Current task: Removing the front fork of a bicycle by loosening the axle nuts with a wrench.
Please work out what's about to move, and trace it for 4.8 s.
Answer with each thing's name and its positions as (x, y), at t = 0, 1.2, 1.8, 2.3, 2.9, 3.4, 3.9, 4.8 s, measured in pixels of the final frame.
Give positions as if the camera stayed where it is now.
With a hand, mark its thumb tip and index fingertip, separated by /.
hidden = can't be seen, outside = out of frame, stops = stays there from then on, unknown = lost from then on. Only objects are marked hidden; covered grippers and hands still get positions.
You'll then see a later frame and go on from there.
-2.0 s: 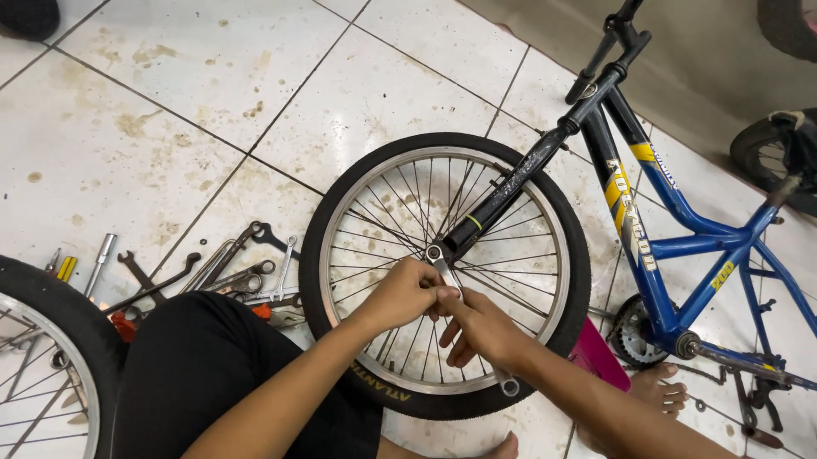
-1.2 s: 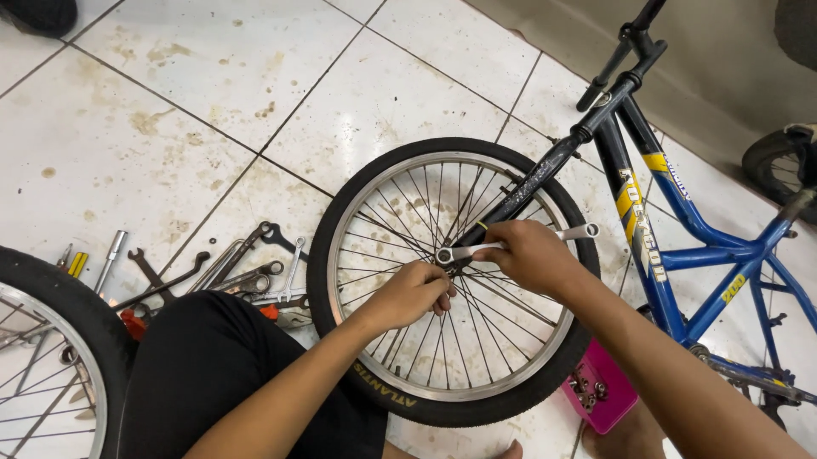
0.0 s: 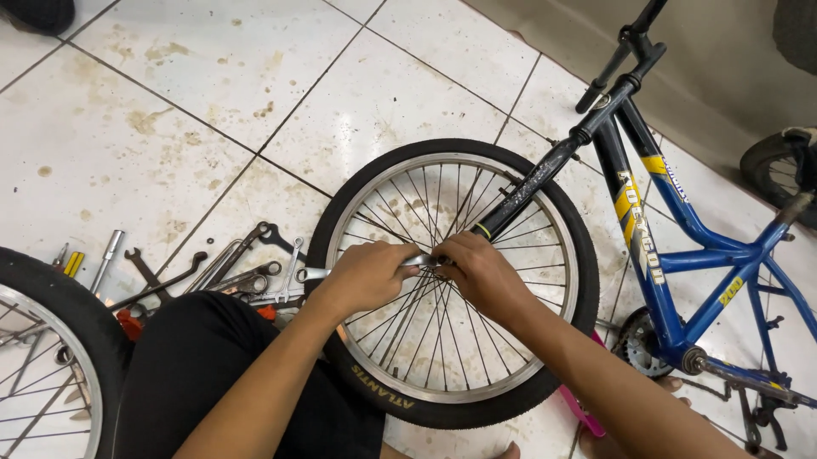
long silver double-ended ring wrench: (368, 268) (484, 323) (514, 234) (483, 258) (380, 269) (369, 266) (370, 265) (382, 277)
left hand: (411, 268)/(416, 258) (456, 298)/(450, 311) (439, 266)/(436, 296) (453, 269)/(446, 261) (387, 264)/(405, 268) (392, 260)/(401, 275) (393, 257)/(412, 258) (399, 271)/(403, 292)
right hand: (437, 270)/(434, 256) (451, 300)/(453, 318) (489, 252)/(500, 240) (471, 242)/(468, 241) (454, 269)/(447, 242) (441, 271)/(441, 255) (441, 271)/(445, 260) (447, 275)/(446, 258)

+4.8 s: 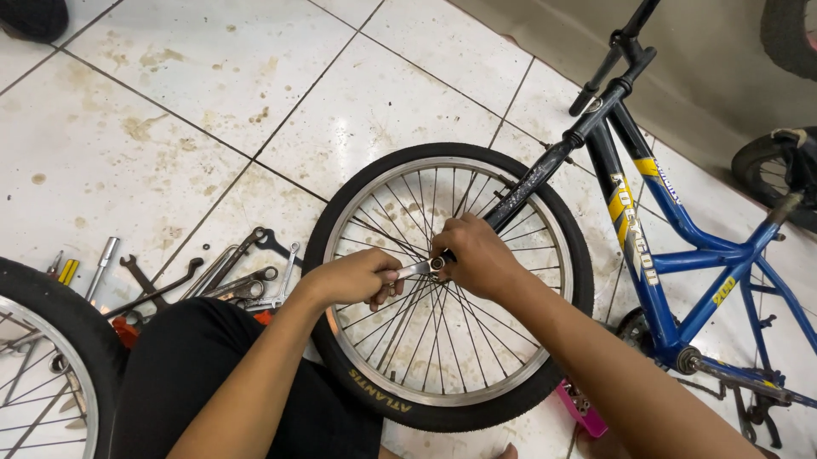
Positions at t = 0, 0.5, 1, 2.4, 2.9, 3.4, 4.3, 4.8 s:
long silver double-ended ring wrench: (375, 280) (446, 339) (512, 249) (377, 275) (367, 283) (373, 288) (483, 327) (503, 243)
left hand: (392, 275)/(397, 295) (440, 313)/(425, 316) (429, 276)/(424, 276) (405, 260)/(394, 290) (403, 271)/(391, 300) (408, 274)/(399, 305) (448, 293)/(431, 292) (433, 273)/(422, 275)
right hand: (441, 278)/(440, 261) (424, 350)/(417, 347) (495, 262)/(517, 257) (448, 274)/(444, 240) (439, 281)/(434, 260) (439, 276)/(437, 263) (452, 311)/(468, 312) (493, 267)/(497, 255)

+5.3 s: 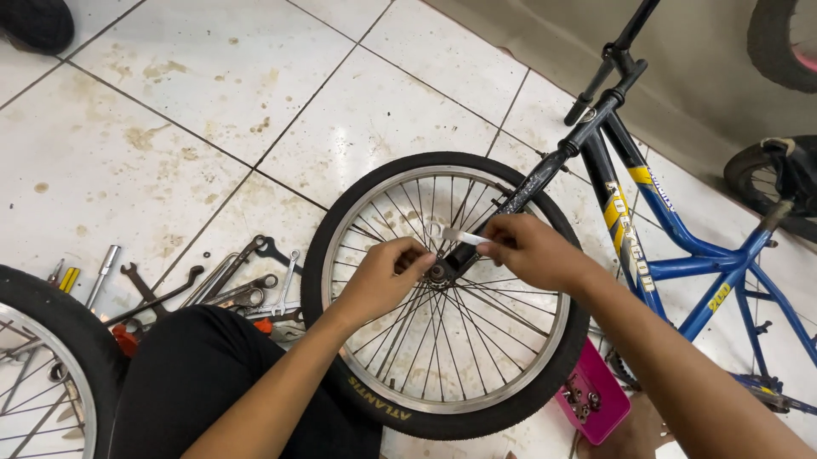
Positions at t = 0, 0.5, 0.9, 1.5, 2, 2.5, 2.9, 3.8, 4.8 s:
long silver double-ended ring wrench: (503, 250) (408, 272) (373, 272) (366, 271) (376, 289) (428, 342) (506, 267) (487, 235) (366, 283)
left hand: (431, 259)/(428, 261) (421, 274)/(429, 253) (382, 273)/(393, 259) (382, 271)/(382, 284) (386, 284)/(378, 309) (437, 316)/(403, 329) (431, 274)/(428, 261) (428, 245)/(425, 235) (394, 275)/(391, 298)
right hand: (484, 248)/(486, 247) (426, 258)/(422, 263) (436, 278)/(429, 262) (424, 274)/(427, 267) (443, 274)/(435, 270) (415, 342)/(410, 346) (502, 276)/(496, 269) (493, 249)/(494, 244) (428, 282)/(427, 261)

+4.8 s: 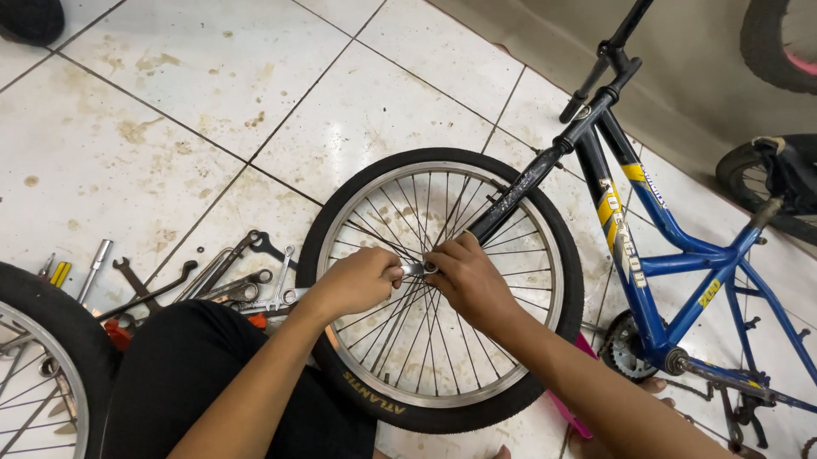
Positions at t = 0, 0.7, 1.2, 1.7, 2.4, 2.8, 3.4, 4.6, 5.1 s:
long silver double-ended ring wrench: (364, 280) (358, 274) (367, 284) (439, 340) (497, 242) (477, 269) (372, 277) (358, 292) (377, 316)
left hand: (393, 272)/(389, 296) (390, 266)/(398, 276) (394, 272)/(395, 292) (434, 301)/(424, 307) (438, 272)/(421, 268) (410, 228)/(405, 234) (403, 251)/(401, 280) (403, 273)/(412, 279) (411, 278)/(417, 292)
right hand: (426, 279)/(425, 259) (427, 280)/(431, 268) (432, 279)/(429, 266) (425, 333)/(420, 338) (482, 256)/(495, 248) (459, 262)/(456, 272) (419, 296)/(402, 293) (433, 286)/(431, 270) (425, 299)/(434, 286)

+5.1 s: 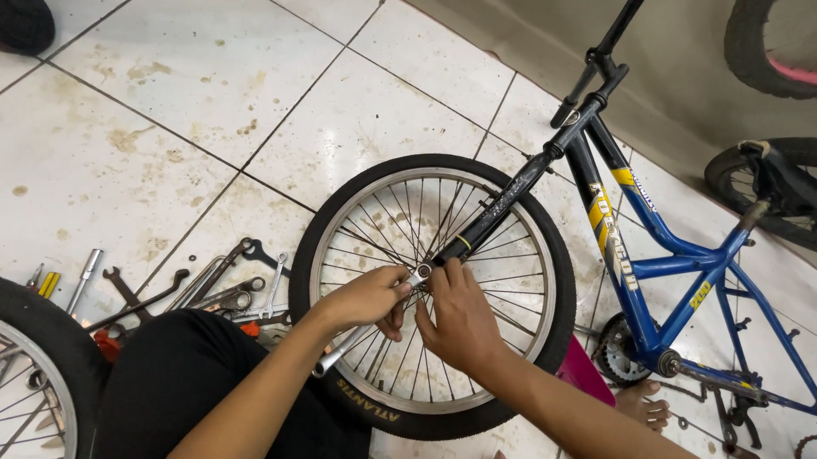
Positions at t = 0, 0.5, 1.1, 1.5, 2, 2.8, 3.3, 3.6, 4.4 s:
long silver double-ended ring wrench: (371, 320) (409, 338) (483, 237) (475, 229) (478, 226) (369, 268) (351, 275) (355, 281) (372, 314)
left hand: (405, 282)/(411, 296) (424, 298)/(405, 306) (432, 275)/(416, 270) (426, 271)/(416, 270) (421, 252)/(414, 250) (385, 260)/(382, 285) (387, 271)/(388, 286) (388, 276)/(394, 282) (403, 301)/(407, 286)
right hand: (420, 303)/(429, 290) (395, 329)/(402, 342) (490, 238)/(487, 223) (458, 256)/(442, 255) (450, 244)/(443, 245) (435, 270)/(438, 227) (416, 286)/(420, 270) (419, 286)/(420, 268) (376, 347)/(381, 317)

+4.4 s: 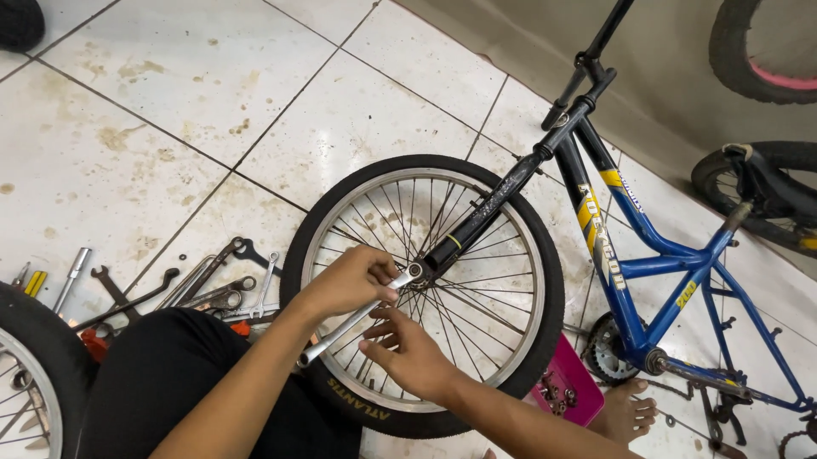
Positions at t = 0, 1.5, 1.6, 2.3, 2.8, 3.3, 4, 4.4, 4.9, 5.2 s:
long silver double-ended ring wrench: (361, 314) (345, 264) (336, 264) (383, 291) (435, 287) (452, 332) (432, 344) (485, 267) (458, 217) (478, 220)
left hand: (393, 300)/(396, 285) (381, 294)/(371, 284) (376, 274)/(367, 263) (405, 292)/(410, 293) (397, 277)/(406, 274) (409, 283)/(414, 254) (406, 282)/(418, 269) (414, 282)/(409, 271) (421, 288)/(406, 268) (414, 285)/(415, 257)
right hand: (366, 346)/(371, 317) (393, 272)/(391, 274) (393, 278)/(393, 282) (409, 272)/(406, 280) (456, 261)/(446, 270) (431, 275)/(421, 292) (419, 283)/(411, 299) (431, 273)/(440, 268) (424, 264)/(435, 248) (428, 252)/(438, 247)

